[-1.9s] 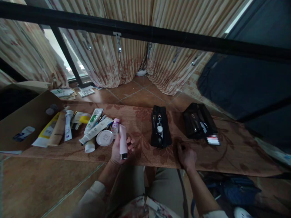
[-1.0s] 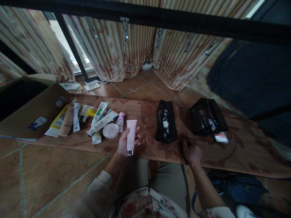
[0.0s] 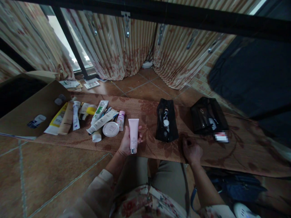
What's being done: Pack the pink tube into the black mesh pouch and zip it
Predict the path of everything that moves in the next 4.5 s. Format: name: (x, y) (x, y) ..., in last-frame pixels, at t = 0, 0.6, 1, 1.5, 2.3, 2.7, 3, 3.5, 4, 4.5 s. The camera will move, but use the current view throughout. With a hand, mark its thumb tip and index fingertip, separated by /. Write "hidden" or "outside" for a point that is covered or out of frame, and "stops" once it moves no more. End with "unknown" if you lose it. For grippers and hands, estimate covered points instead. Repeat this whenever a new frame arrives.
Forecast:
pink tube with silver cap: (134, 136) (134, 136) (134, 135) (135, 136) (135, 136) (140, 136) (139, 136) (140, 136) stops
left hand: (127, 126)/(142, 127) (128, 126)/(142, 127) (128, 126)/(142, 127) (128, 126)/(143, 128) (133, 128)/(143, 128) (139, 133)/(140, 129) (141, 135)/(140, 129) (142, 135)/(141, 128) (144, 134)/(142, 128) (142, 132)/(141, 128)

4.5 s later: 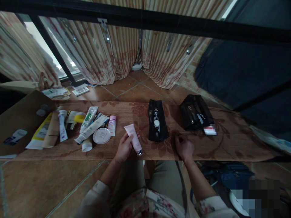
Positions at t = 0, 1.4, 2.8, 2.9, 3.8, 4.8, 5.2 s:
pink tube with silver cap: (134, 139) (132, 139) (131, 133) stops
left hand: (134, 136)/(133, 131) (131, 134)/(132, 130) (131, 135)/(133, 138) (128, 134)/(133, 138) (128, 134)/(133, 138) (132, 136)/(134, 139) (130, 134)/(133, 136)

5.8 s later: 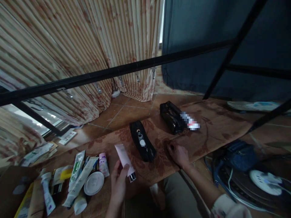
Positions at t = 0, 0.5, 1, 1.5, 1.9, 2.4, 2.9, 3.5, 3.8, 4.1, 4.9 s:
pink tube with silver cap: (125, 162) (134, 145) (139, 136) (143, 134) (150, 137) (154, 140) (150, 143) (148, 144) (149, 144) (149, 144) (144, 164)
black mesh pouch: (142, 141) (142, 141) (142, 141) (142, 141) (142, 141) (142, 141) (142, 141) (142, 141) (142, 141) (146, 141) (141, 156)
left hand: (128, 165)/(125, 158) (136, 141)/(135, 141) (143, 134)/(143, 138) (146, 132)/(142, 135) (153, 136)/(146, 135) (160, 144)/(152, 139) (152, 139)/(148, 141) (148, 135)/(142, 132) (143, 150)/(131, 143) (145, 152)/(145, 150) (122, 150)/(124, 151)

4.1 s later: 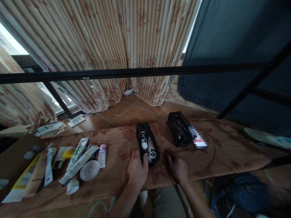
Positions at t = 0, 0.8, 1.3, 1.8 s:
pink tube with silver cap: (151, 148) (142, 166) (138, 167) (137, 161)
black mesh pouch: (148, 144) (139, 157) (143, 156) (139, 156)
left hand: (145, 154)/(144, 153) (123, 147)/(124, 148) (126, 165)/(122, 158) (120, 157)/(120, 153)
right hand: (169, 155)/(169, 158) (168, 156)/(169, 158) (156, 165)/(159, 159) (158, 159)/(163, 149)

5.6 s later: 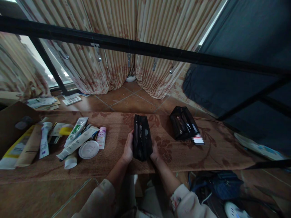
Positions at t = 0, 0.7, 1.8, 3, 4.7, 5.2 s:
pink tube with silver cap: hidden (139, 132) (139, 133) (139, 133) (142, 137) (149, 139)
left hand: (131, 134)/(137, 130) (143, 158)/(134, 143) (141, 155)/(138, 153) (139, 158)/(132, 164) (123, 157)/(125, 160) unknown
right hand: (147, 138)/(143, 134) (147, 143)/(144, 139) (147, 156)/(146, 157) (148, 155)/(146, 159) unknown

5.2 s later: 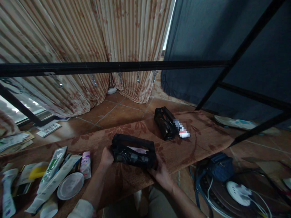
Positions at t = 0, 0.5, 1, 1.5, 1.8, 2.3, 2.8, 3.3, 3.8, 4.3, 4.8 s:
right hand: (148, 169)/(148, 155) (151, 157)/(148, 151) (148, 172)/(140, 165) (146, 177)/(144, 171) (144, 180)/(144, 180) (139, 183)/(140, 186) (139, 182)/(139, 185) (139, 182)/(140, 186) (139, 182)/(140, 185) (136, 184)/(138, 187) (135, 185)/(138, 191)

